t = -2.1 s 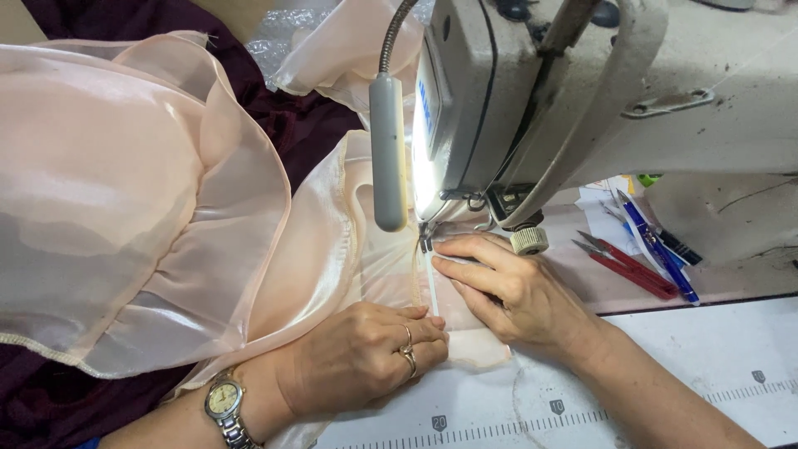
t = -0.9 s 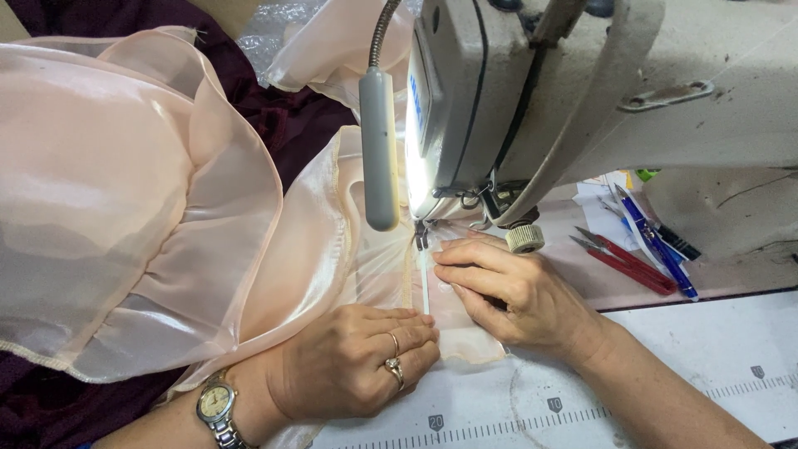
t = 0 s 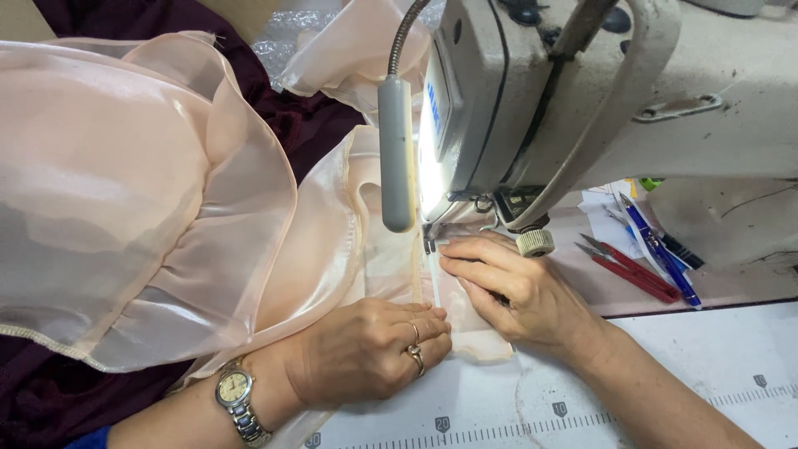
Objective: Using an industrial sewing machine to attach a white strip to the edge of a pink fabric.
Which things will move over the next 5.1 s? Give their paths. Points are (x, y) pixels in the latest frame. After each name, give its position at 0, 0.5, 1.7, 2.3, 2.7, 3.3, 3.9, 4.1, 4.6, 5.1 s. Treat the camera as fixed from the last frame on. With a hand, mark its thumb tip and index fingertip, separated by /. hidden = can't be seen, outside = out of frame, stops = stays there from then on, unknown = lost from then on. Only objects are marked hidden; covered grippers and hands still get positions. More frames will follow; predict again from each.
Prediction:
left hand: (444, 341)/(445, 341) (449, 343)/(443, 339) (444, 340)/(437, 343) (450, 331)/(427, 344) (452, 322)/(429, 332) (419, 358)/(446, 324) (412, 349)/(415, 334) (413, 346)/(421, 319) (410, 337)/(435, 320) (405, 338)/(432, 322)
right hand: (469, 278)/(444, 265) (465, 292)/(446, 284) (467, 291)/(448, 283) (465, 286)/(445, 275) (470, 294)/(452, 289) (465, 299)/(448, 290) (465, 292)/(444, 279) (461, 288)/(441, 275) (461, 286)/(438, 268) (460, 283)/(439, 268)

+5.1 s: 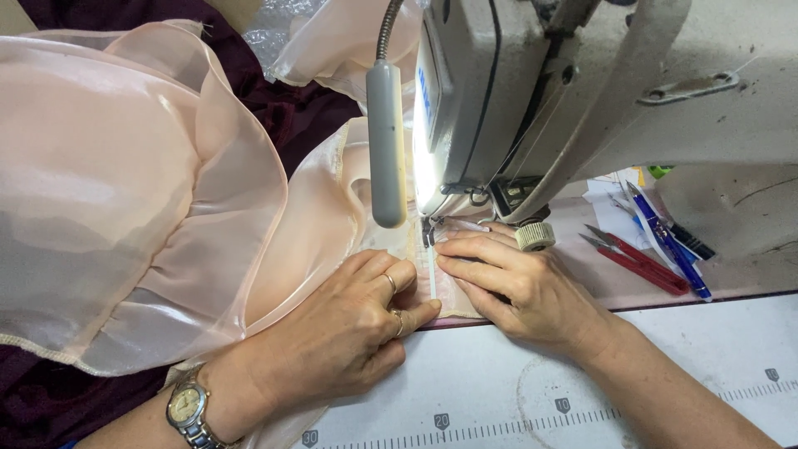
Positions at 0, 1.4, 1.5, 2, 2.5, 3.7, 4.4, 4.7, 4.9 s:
left hand: (403, 336)/(431, 319) (397, 337)/(432, 313) (396, 336)/(434, 312) (400, 343)/(434, 310) (400, 337)/(431, 312) (396, 332)/(426, 310) (409, 335)/(424, 302) (413, 336)/(441, 284) (411, 337)/(438, 285)
right hand: (461, 279)/(439, 263) (464, 276)/(441, 257) (464, 276)/(442, 256) (461, 282)/(442, 274) (460, 280)/(439, 269) (461, 279)/(440, 264) (469, 275)/(445, 252) (465, 294)/(447, 285) (464, 294)/(446, 283)

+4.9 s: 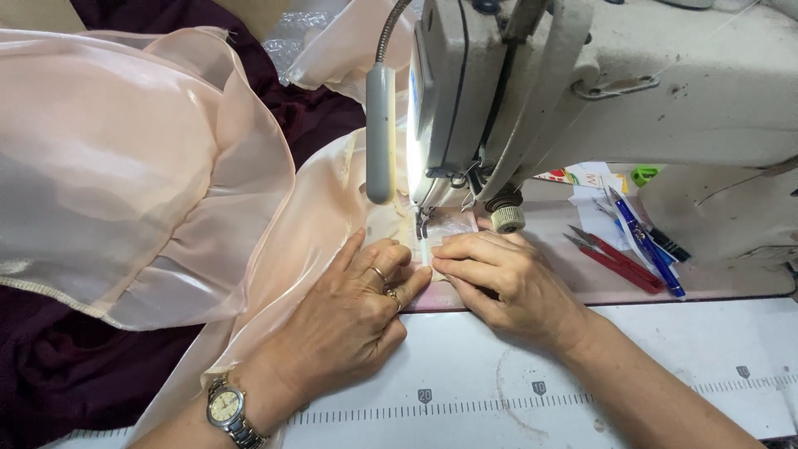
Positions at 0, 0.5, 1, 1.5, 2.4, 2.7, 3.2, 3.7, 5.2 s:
sheer pink ruffled fabric: (312, 218) (313, 216) (313, 211) (314, 207) (314, 198) stops
narrow white strip: (424, 252) (422, 249) (421, 246) (421, 242) (420, 236) stops
left hand: (400, 314)/(427, 269) (400, 314)/(426, 271) (402, 302)/(424, 263) (404, 295)/(425, 258) (402, 274)/(422, 245) (403, 273)/(418, 255) (402, 273)/(418, 255) (403, 276)/(418, 253) (401, 276)/(412, 254)
right hand: (450, 277)/(434, 267) (449, 272)/(434, 265) (448, 262)/(432, 250) (445, 266)/(430, 256) (450, 260)/(429, 249) (451, 259)/(428, 247) (453, 254)/(431, 246) (446, 244)/(424, 244) (424, 249)/(416, 240)

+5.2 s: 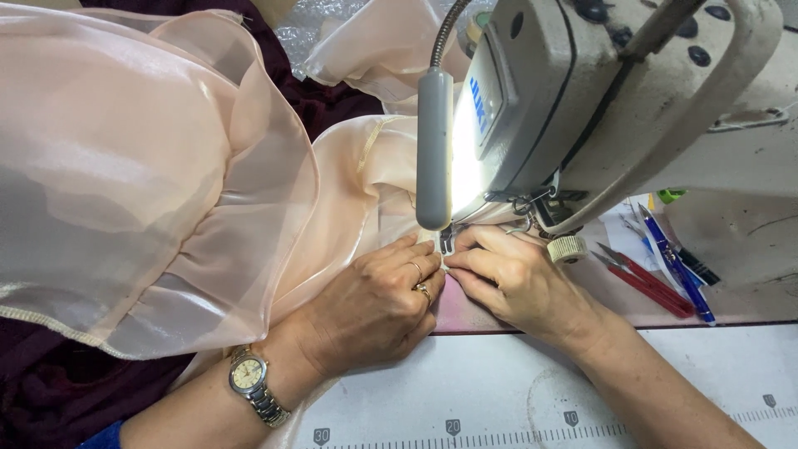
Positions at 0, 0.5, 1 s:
left hand: (431, 299)/(442, 275) (430, 300)/(438, 278) (431, 295)/(429, 290)
right hand: (453, 268)/(443, 257) (452, 265)/(449, 258) (457, 267)/(460, 268)

